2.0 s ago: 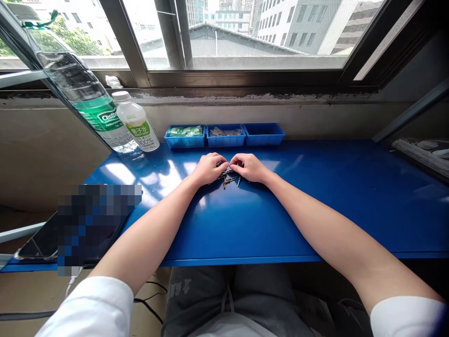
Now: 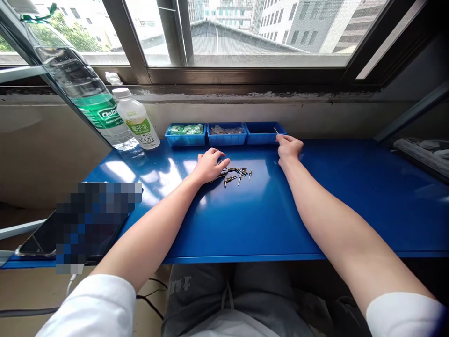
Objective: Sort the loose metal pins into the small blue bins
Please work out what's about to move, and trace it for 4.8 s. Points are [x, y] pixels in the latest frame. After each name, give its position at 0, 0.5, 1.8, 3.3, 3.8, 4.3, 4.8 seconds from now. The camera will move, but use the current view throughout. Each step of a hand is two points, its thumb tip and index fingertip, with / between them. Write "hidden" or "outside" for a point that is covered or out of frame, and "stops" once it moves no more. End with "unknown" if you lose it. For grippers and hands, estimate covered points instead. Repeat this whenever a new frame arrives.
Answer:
small metal pin: hidden hidden hidden [231, 157] [231, 156] [255, 135] [255, 135]
left hand: [229, 159]/[226, 158] [230, 160]/[227, 162] [227, 164]/[228, 165] [231, 158]/[229, 159] [229, 154]/[227, 155] [219, 154]/[217, 155] [220, 155]/[218, 159]
right hand: [279, 134]/[278, 137] [269, 135]/[269, 136] [230, 174]/[228, 171] [231, 157]/[235, 160] [235, 159]/[232, 160] [255, 137]/[255, 142] [256, 134]/[255, 141]

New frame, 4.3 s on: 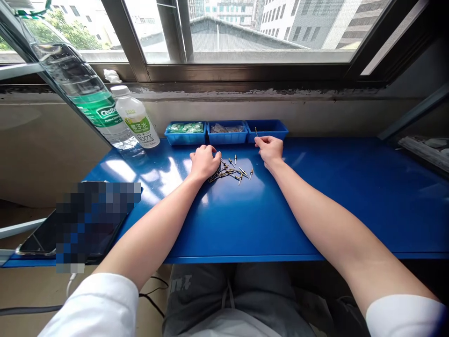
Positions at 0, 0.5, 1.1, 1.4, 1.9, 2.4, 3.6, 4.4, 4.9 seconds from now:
left hand: [219, 152]/[217, 154] [220, 154]/[218, 158] [221, 154]/[219, 158] [221, 154]/[219, 158] [222, 155]/[219, 158] [222, 155]/[219, 158] [230, 159]/[227, 162] [233, 158]/[231, 159] [232, 158]/[235, 154]
right hand: [256, 135]/[256, 140] [257, 132]/[255, 139] [259, 130]/[257, 134] [254, 136]/[254, 134] [233, 162]/[232, 158] [233, 166]/[231, 166] [235, 153]/[239, 161] [230, 156]/[230, 156] [231, 157]/[231, 159]

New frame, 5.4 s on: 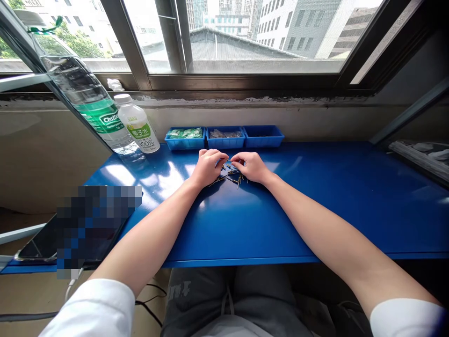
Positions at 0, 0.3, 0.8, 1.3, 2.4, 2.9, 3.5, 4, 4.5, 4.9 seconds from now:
small metal pin: [230, 160] [244, 144] [259, 137] [271, 136] hidden hidden hidden hidden hidden hidden
small metal pin: hidden hidden hidden hidden hidden hidden [227, 162] [228, 159] [262, 133] [266, 137]
right hand: [233, 163]/[230, 164] [245, 148]/[246, 149] [263, 138]/[265, 143] [271, 136]/[271, 141] [231, 172]/[228, 169] [232, 173]/[231, 172] [228, 167]/[227, 167] [232, 163]/[230, 165] [264, 140]/[262, 140] [268, 141]/[266, 143]

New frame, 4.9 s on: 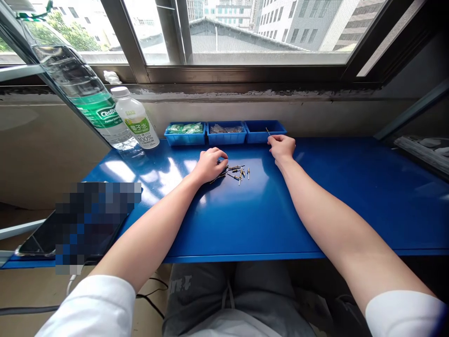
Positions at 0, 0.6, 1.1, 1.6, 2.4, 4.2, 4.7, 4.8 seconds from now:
left hand: [227, 160]/[228, 161] [227, 160]/[228, 160] [229, 163]/[229, 163] [229, 163]/[229, 164] [228, 162]/[231, 164] [224, 157]/[223, 149] [225, 158]/[224, 151] [226, 158]/[225, 152]
right hand: [270, 137]/[268, 138] [266, 132]/[264, 134] [232, 166]/[231, 163] [229, 172]/[228, 169] [230, 164]/[232, 167] [275, 133]/[274, 137] [270, 133]/[270, 135] [271, 133]/[270, 135]

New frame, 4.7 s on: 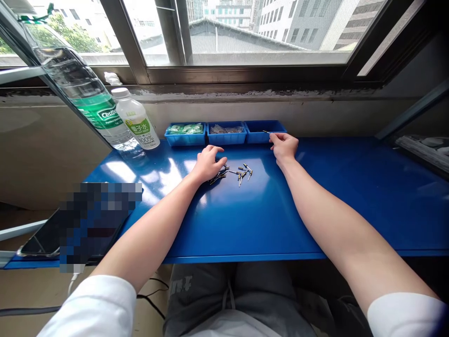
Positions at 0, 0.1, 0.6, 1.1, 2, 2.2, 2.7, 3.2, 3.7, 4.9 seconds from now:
small metal pin: [266, 132] [267, 132] [260, 151] [254, 152] [243, 153] [243, 153] [280, 130] hidden hidden hidden
left hand: [225, 158]/[225, 152] [226, 158]/[225, 153] [227, 160]/[226, 156] [227, 160]/[226, 157] [227, 161]/[227, 159] [228, 161]/[227, 160] [228, 161]/[227, 161] [227, 161]/[227, 161] [228, 161]/[227, 161] [230, 160]/[230, 161]
right hand: [271, 133]/[270, 135] [271, 133]/[271, 135] [267, 132]/[266, 135] [285, 137]/[279, 134] [249, 152]/[247, 149] [249, 152]/[247, 154] [279, 131]/[277, 139] [281, 128]/[278, 133] [249, 155]/[246, 152] [232, 163]/[232, 164]

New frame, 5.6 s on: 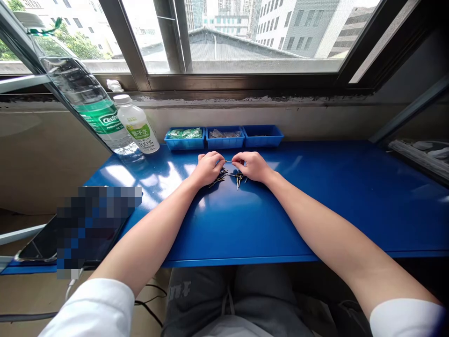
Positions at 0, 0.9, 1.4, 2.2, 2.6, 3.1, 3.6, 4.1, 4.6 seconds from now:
small metal pin: [229, 161] [268, 135] hidden hidden hidden hidden hidden hidden hidden
small metal pin: hidden hidden hidden hidden hidden [239, 169] [229, 164] [232, 158] [276, 134]
right hand: [234, 163]/[232, 165] [274, 137]/[272, 141] [275, 135]/[273, 139] [243, 169]/[239, 170] [245, 173]/[242, 173] [241, 168]/[240, 170] [233, 164]/[232, 165] [237, 158]/[237, 160] [275, 135]/[278, 139]

